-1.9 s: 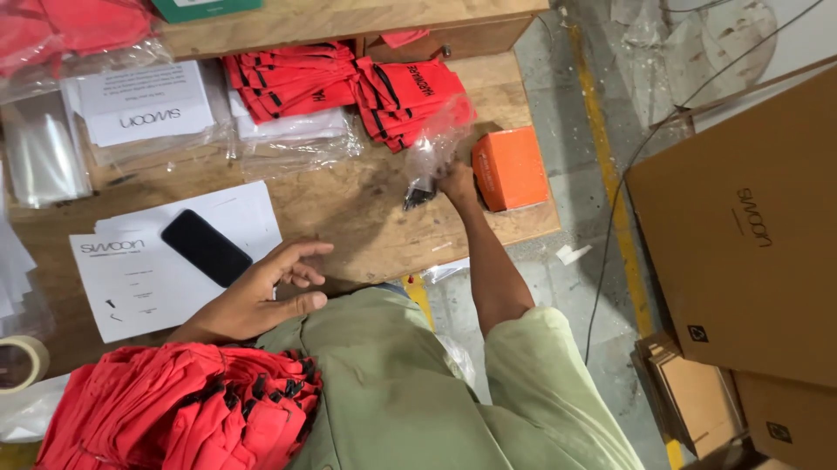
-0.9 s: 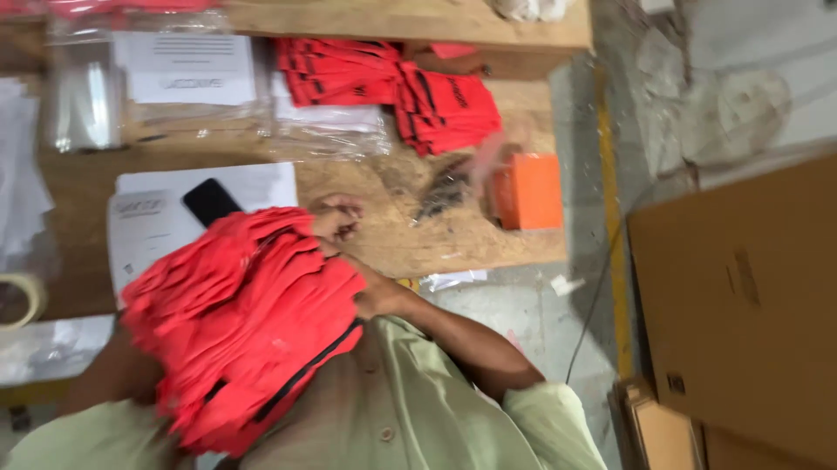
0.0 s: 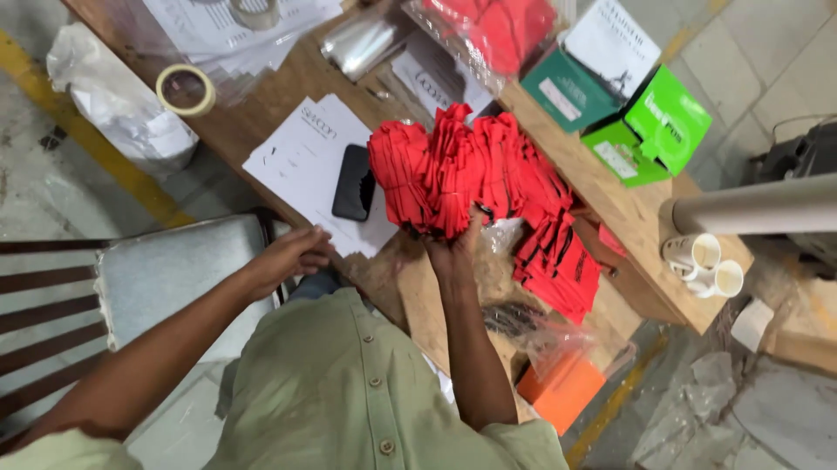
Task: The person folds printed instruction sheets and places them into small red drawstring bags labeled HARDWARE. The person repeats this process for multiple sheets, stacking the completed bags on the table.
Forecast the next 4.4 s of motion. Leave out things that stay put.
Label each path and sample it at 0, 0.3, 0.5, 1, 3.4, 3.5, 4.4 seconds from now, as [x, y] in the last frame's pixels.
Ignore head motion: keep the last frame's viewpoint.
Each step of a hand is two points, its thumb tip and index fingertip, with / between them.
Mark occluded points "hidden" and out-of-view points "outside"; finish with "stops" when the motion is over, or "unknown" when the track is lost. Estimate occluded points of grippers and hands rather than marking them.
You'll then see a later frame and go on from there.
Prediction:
large bundle of red drawstring bags: [445, 172] [388, 118] [348, 65] [296, 0] outside stops
left hand: [318, 225]/[334, 236] [258, 199]/[273, 210] [234, 161]/[252, 172] [213, 125]/[229, 139] unknown
right hand: [475, 206]/[452, 187] [403, 139]/[393, 130] [353, 76]/[347, 75] outside/[318, 3] unknown

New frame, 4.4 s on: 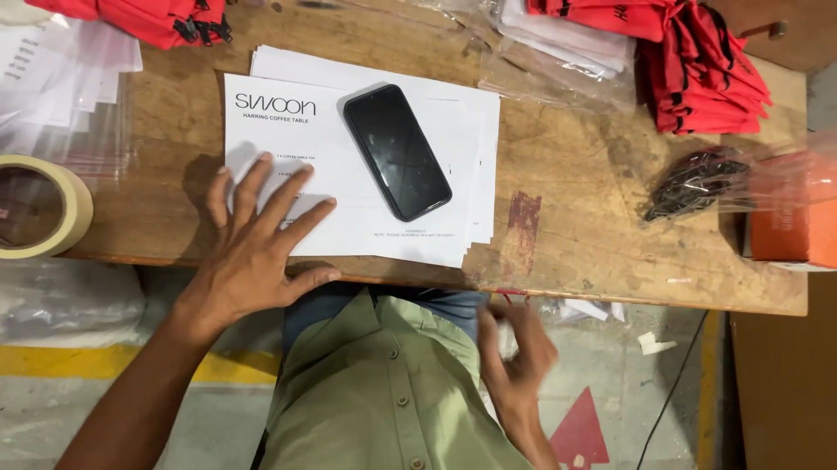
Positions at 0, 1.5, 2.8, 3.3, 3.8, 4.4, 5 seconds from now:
printed Swoon instruction sheet: [347, 170] [360, 173] [322, 132] [322, 132] [324, 135] [189, 53] [386, 191]
printed Swoon care sheet: outside outside outside outside outside [465, 239] [447, 126]
left hand: [336, 277]/[329, 205] [292, 206]/[274, 171] [356, 240]/[376, 191] [352, 229]/[374, 185] [362, 211]/[367, 184] [213, 181]/[205, 172] [414, 274]/[420, 262]
right hand: [476, 304]/[485, 296] [517, 199]/[563, 165] [570, 244]/[555, 186] [460, 8]/outside [499, 14]/outside [470, 246]/[478, 217] [440, 170]/[448, 127]

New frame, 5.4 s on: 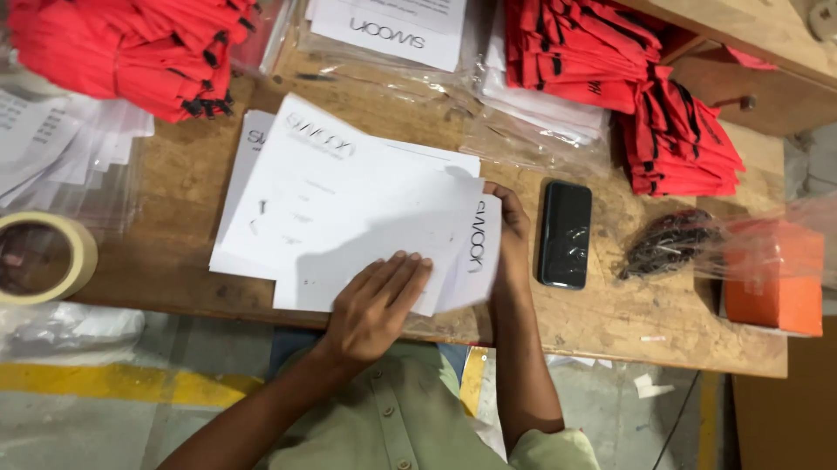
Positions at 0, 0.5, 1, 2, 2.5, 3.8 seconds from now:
large bundle of red drawstring bags: [131, 52] [131, 52] [131, 52] [131, 52] [131, 52] outside
black smartphone: [564, 235] [564, 235] [564, 235] [563, 228] [418, 198] [440, 208]
printed Swoon instruction sheet: [351, 209] [363, 212] [368, 211] [415, 219] [404, 223] [404, 223]
printed Swoon care sheet: [468, 245] [458, 263] [461, 262] [503, 273] stops
left hand: [405, 287]/[420, 261] [421, 301]/[429, 254] [440, 324]/[429, 252] [442, 325]/[431, 260] [405, 300]/[401, 275] [196, 235]/[125, 177]
right hand: [476, 211]/[474, 191] [446, 215]/[482, 167] [471, 214]/[513, 169] [534, 223]/[609, 197] [403, 213]/[442, 149] outside

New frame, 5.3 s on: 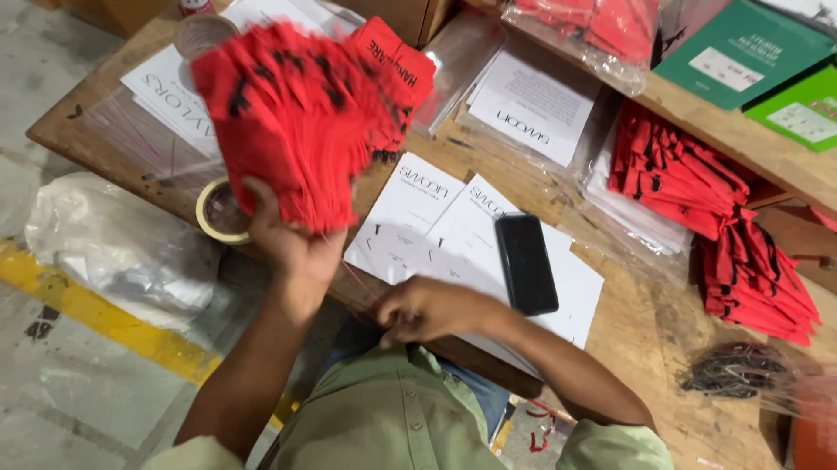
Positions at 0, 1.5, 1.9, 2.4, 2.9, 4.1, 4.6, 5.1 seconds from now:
large bundle of red drawstring bags: [288, 124] [402, 194] [423, 73] [416, 62] [421, 78] [413, 56] [385, 52] [366, 59]
thin red string: hidden [372, 202] [414, 104] [400, 94] [403, 59] outside outside outside
left hand: [256, 182]/[285, 145] [320, 221]/[301, 178] [243, 173]/[186, 136] [297, 172]/[211, 114] [412, 130]/[381, 92] outside/[4, 180] outside/[7, 265] outside
right hand: [396, 327]/[396, 313] [429, 235]/[437, 146] [481, 96]/[529, 19] [465, 73]/[499, 19] [453, 97]/[478, 69] [448, 25]/[467, 39] [437, 36]/[460, 38] [483, 4]/outside

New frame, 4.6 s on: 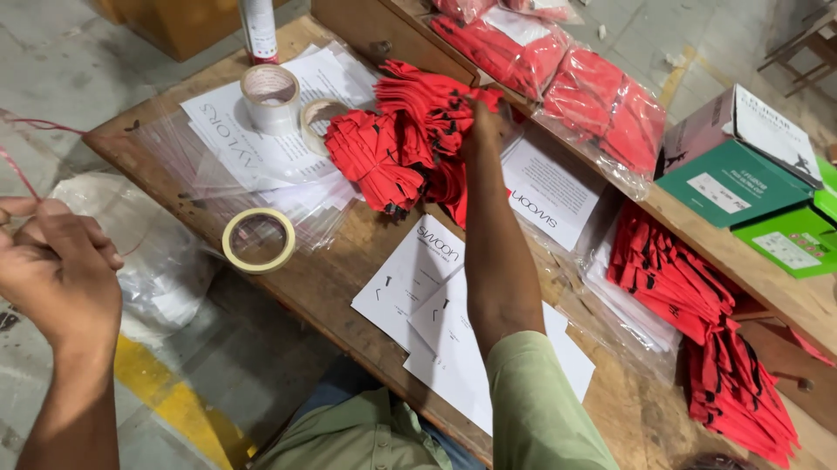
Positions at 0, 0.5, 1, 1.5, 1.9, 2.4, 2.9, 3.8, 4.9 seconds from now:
large bundle of red drawstring bags: [429, 107] [406, 154] stops
small stack of red HARDWARE bags: [447, 189] [447, 189] [447, 189] [447, 189] [447, 189] [447, 189] [462, 146] [380, 232] [401, 215]
thin red string: [26, 176] [44, 214] hidden hidden hidden hidden hidden hidden hidden
left hand: [36, 204]/[73, 231] [10, 248]/[15, 228] [146, 340]/[150, 328] [162, 250]/[169, 233] [367, 260]/[386, 250] [423, 269]/[435, 262] [411, 283]/[417, 277] [350, 225]/[355, 210] [454, 260]/[464, 240]
right hand: [474, 102]/[493, 107] [521, 82]/[537, 82] [512, 126]/[503, 119] [531, 160]/[532, 148] [532, 157]/[528, 143] [469, 244]/[504, 212] [462, 173]/[477, 145] [406, 258]/[418, 211] [514, 328]/[566, 317]

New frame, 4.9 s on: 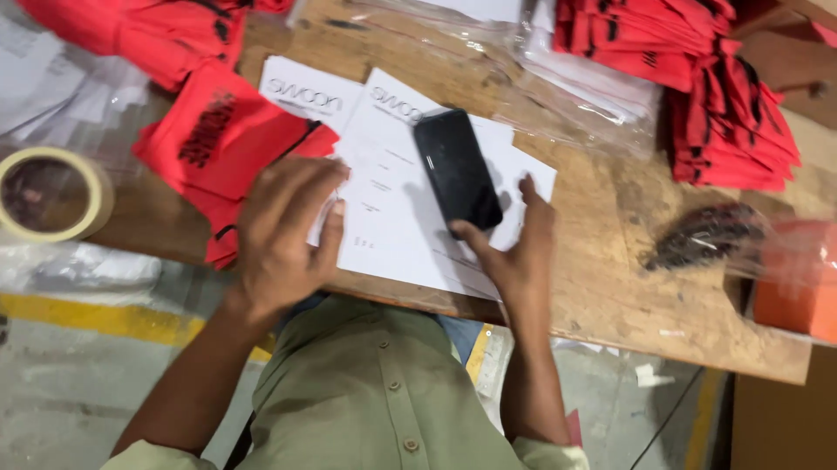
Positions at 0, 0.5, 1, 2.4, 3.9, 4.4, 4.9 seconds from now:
black smartphone: [458, 171] [567, 209] [603, 234] stops
printed Swoon instruction sheet: [432, 189] [432, 189] [432, 189] [424, 178] [431, 182] [415, 179] [417, 177]
printed Swoon care sheet: [530, 275] [530, 275] [530, 275] [534, 226] [449, 192] [436, 189] [538, 213]
left hand: [336, 198]/[335, 165] [409, 240]/[412, 200] [430, 278]/[421, 199] [472, 296]/[479, 246] [353, 150]/[328, 99] [333, 155]/[293, 101] [333, 152]/[293, 107]
right hand: [466, 218]/[529, 180] [528, 232]/[592, 196] [510, 196]/[575, 170] [547, 226]/[503, 223] [511, 227]/[553, 194] [510, 239]/[532, 216] [495, 248]/[519, 230]

